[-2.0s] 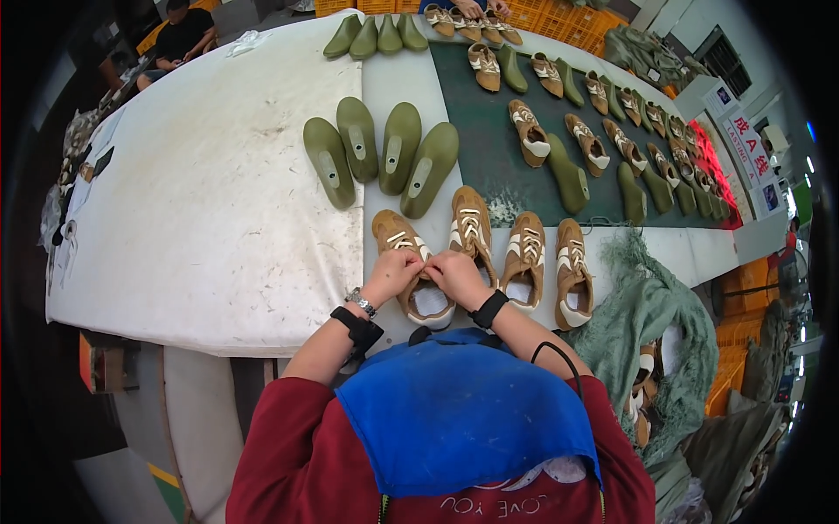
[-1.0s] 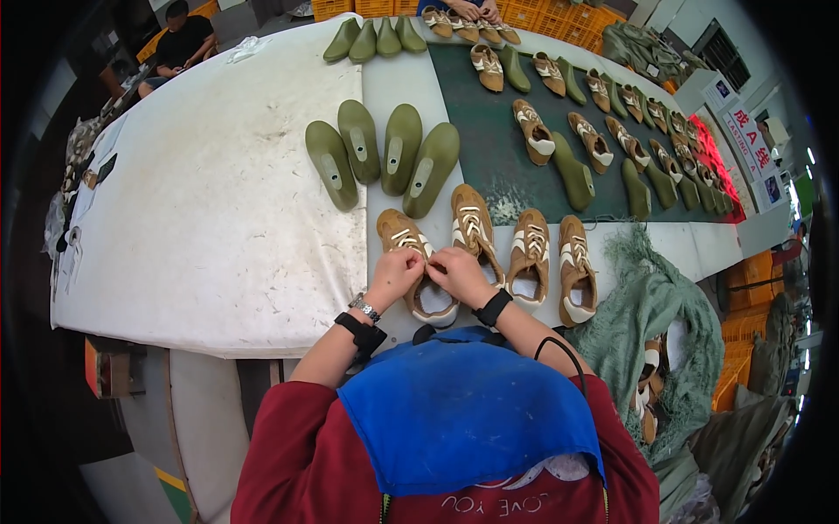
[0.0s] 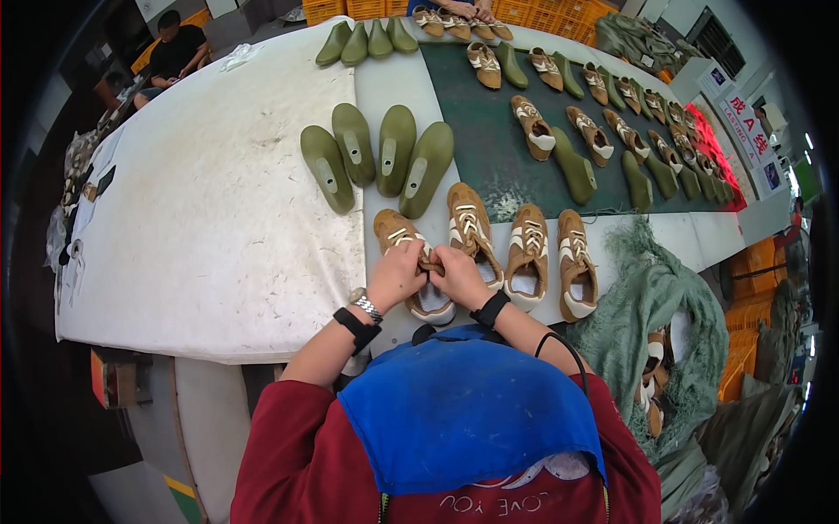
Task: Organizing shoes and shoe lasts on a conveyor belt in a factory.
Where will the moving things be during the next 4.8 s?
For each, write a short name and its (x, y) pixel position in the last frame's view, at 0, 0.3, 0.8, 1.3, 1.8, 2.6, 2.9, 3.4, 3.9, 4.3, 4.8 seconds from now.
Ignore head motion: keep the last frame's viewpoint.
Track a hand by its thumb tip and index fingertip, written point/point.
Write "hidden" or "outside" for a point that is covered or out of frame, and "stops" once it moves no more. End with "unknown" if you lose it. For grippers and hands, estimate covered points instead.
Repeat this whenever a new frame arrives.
left hand: (424, 270)/(424, 246) (423, 268)/(419, 263) (422, 268)/(419, 267) (406, 289)/(407, 286) (412, 280)/(409, 270) (412, 279)/(405, 269) (410, 274)/(402, 275) (402, 271)/(399, 272) (402, 273)/(402, 275) (404, 273)/(401, 273) (408, 277)/(404, 262)
right hand: (432, 275)/(436, 262) (434, 270)/(440, 259) (431, 270)/(435, 265) (434, 269)/(437, 262) (432, 279)/(429, 258) (414, 269)/(412, 270) (416, 269)/(414, 270) (413, 277)/(413, 274) (413, 278)/(416, 272) (412, 278)/(415, 274) (423, 281)/(420, 267)

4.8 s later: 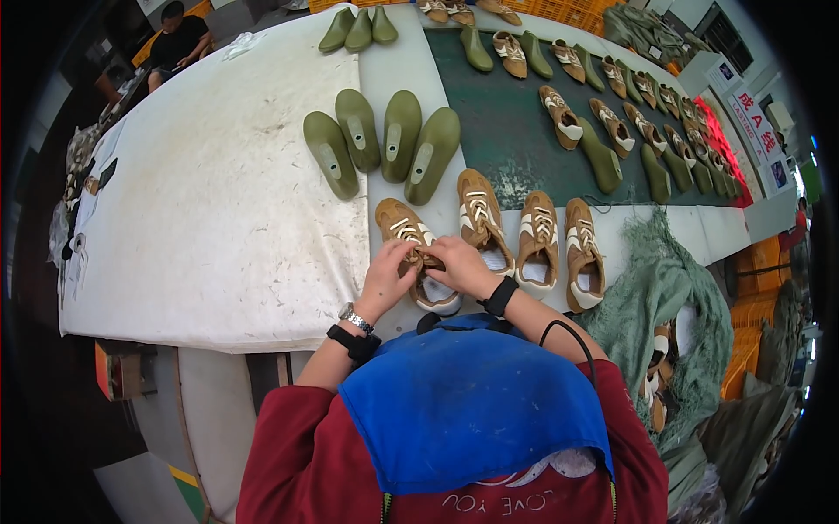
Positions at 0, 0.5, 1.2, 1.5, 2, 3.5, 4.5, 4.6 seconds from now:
brown sneaker with white stripes: (583, 254) (583, 254) (583, 254) (583, 254) (583, 254) (583, 254) (508, 129) (504, 127)
green plastic shoe last: (433, 156) (433, 156) (433, 156) (433, 156) (433, 156) (525, 144) (531, 135) (531, 135)
left hand: (415, 265)/(411, 249) (416, 268)/(410, 256) (409, 274)/(398, 254) (421, 287)/(405, 245) (420, 271)/(406, 244) (329, 296)/(306, 291) (331, 290)/(308, 294) (332, 289)/(309, 294)
right hand: (430, 269)/(427, 254) (421, 272)/(421, 262) (429, 287)/(427, 279) (491, 266)/(488, 252) (531, 254)/(527, 243) (542, 168)/(536, 164) (517, 159)/(515, 147) (510, 154)/(507, 143)

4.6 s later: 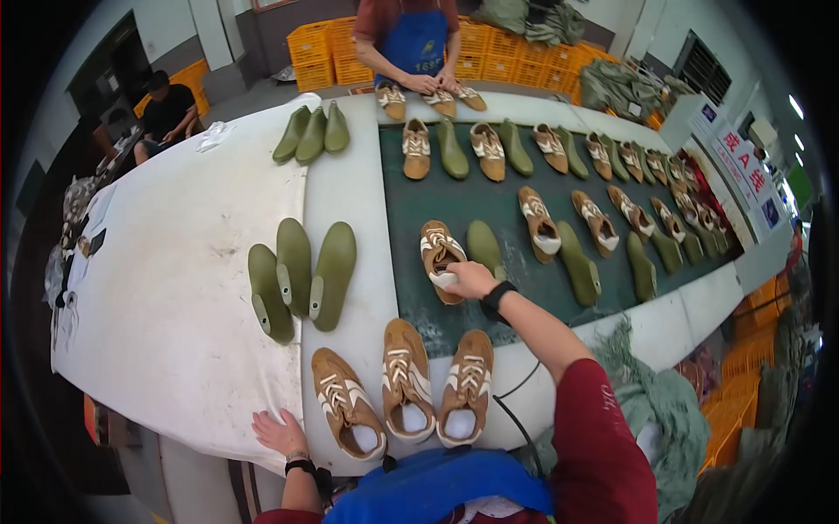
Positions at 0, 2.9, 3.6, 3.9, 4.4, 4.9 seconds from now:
brown sneaker with white stripes: (443, 261) (446, 221) stops
frayed green woven sack of shoes: (649, 417) (590, 442) (581, 452) (588, 436) (609, 440) (612, 436)
left hand: (281, 414)/(262, 415) (559, 506)/(575, 487) outside/(612, 523) (647, 498)/(659, 501) (727, 495)/(725, 486) (658, 501)/(675, 513)
right hand: (448, 292)/(447, 277) outside outside outside outside (719, 471)/(721, 462)

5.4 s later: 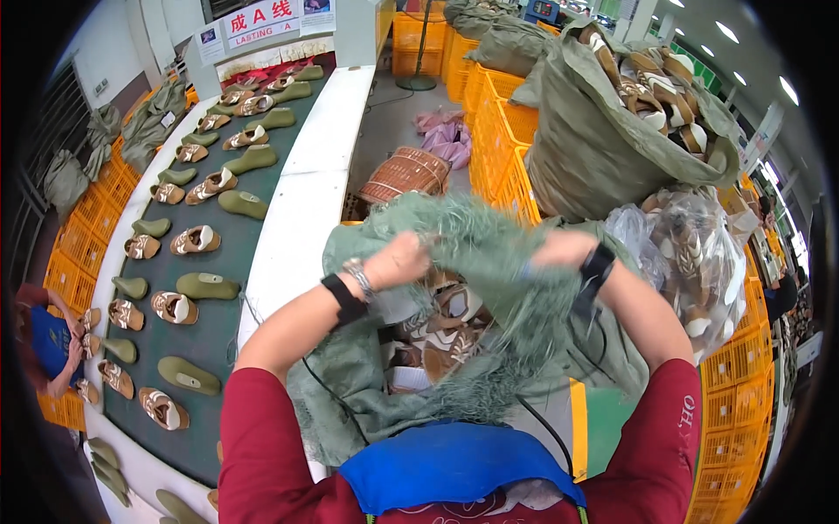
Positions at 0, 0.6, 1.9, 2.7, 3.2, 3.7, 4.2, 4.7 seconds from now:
frayed green woven sack of shoes: (433, 321) (415, 310) (404, 332) (413, 319) (408, 317) (416, 323) (419, 328) (399, 334)
left hand: (423, 259)/(440, 239) (393, 177)/(389, 179) (338, 339)/(295, 319) (281, 361)/(295, 356) (334, 354)/(300, 346) (301, 366)/(309, 362) (305, 372)/(277, 362) (322, 515)/(299, 510)
right hand: (520, 266)/(499, 248) (417, 198)/(403, 187) (332, 303)/(337, 295) (310, 379)/(301, 350) (291, 342)/(305, 334) (511, 322)/(516, 280) (547, 365)/(556, 341) (455, 476)/(435, 469)

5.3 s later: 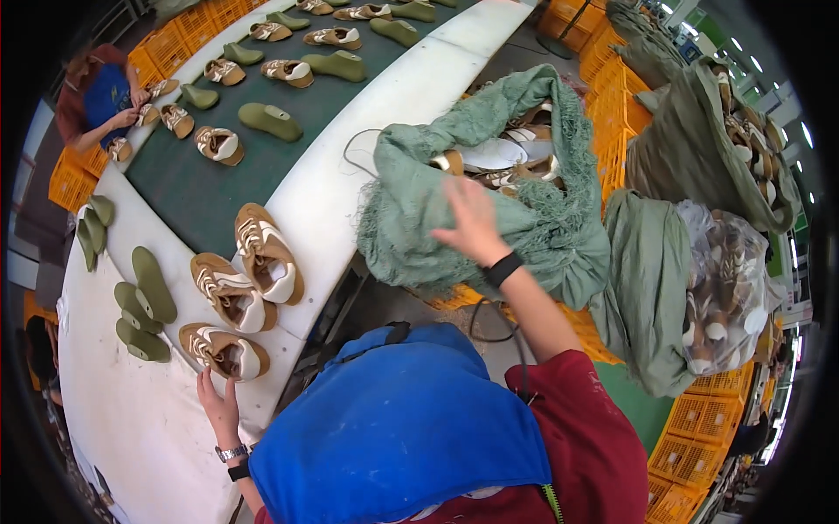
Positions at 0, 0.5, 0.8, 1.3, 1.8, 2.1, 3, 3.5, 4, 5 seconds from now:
brown sneaker with white stripes: (224, 352) (224, 352) (218, 345) (215, 333) (221, 336) stops
brown sneaker with white stripes: (269, 253) (269, 253) (269, 253) (256, 212) (218, 195) (193, 201) (194, 197) (194, 197) (200, 196) (180, 179)
green plastic shoe last: (153, 284) (153, 284) (153, 284) (153, 284) (153, 284) (153, 284) (149, 242) (236, 179) (232, 173) (223, 186)
frayed green woven sack of shoes: (485, 190) (466, 194) (464, 126) stops
left hand: (230, 382)/(207, 366) (235, 377)/(209, 356) (245, 368)/(212, 352) (231, 349)/(203, 337) (241, 394)/(220, 392) (240, 403)/(224, 416) stops
right hand: (439, 233)/(441, 195) (448, 193)/(444, 164) (301, 292)/(289, 271) (282, 248)/(278, 239) (230, 207)/(226, 197) (199, 221)/(188, 212) (158, 237)/(159, 233) (260, 192)/(256, 189) (223, 222)/(219, 213) (237, 199)/(241, 182)

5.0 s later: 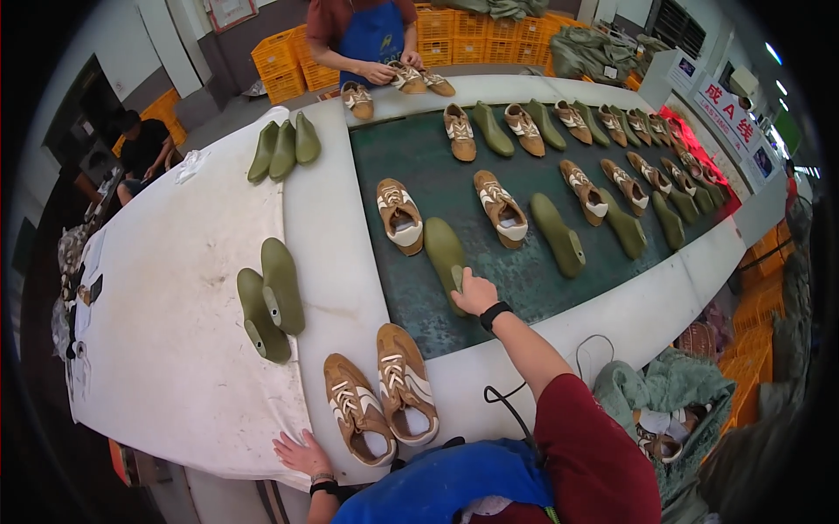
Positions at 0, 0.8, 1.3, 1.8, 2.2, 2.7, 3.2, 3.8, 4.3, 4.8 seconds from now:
brown sneaker with white stripes: (406, 384) (406, 384) (406, 384) (406, 384) (406, 384) (406, 384) (406, 384) (411, 381) (429, 383) (427, 383)
green plastic shoe last: (448, 263) (449, 268) (471, 271) stops
frayed green woven sack of shoes: (666, 419) (666, 419) (666, 419) (637, 451) (668, 468) (656, 466) (618, 445) stops
left hand: (304, 433)/(280, 435) (315, 429)/(288, 431) (295, 424)/(272, 421) (385, 462)/(386, 427) (518, 498)/(540, 465) (569, 506)/(602, 478) (430, 477)/(429, 452) (380, 463)/(370, 442) (392, 477)/(378, 457) (348, 475)/(336, 452)
right hand: (455, 293)/(470, 279) (439, 289)/(442, 272) (569, 410)/(602, 381) (638, 483)/(637, 473) (745, 480)/(749, 460) (593, 492)/(586, 481) (588, 485)/(598, 466) (437, 427)/(439, 410) (429, 425)/(432, 406) (429, 442)/(435, 420)

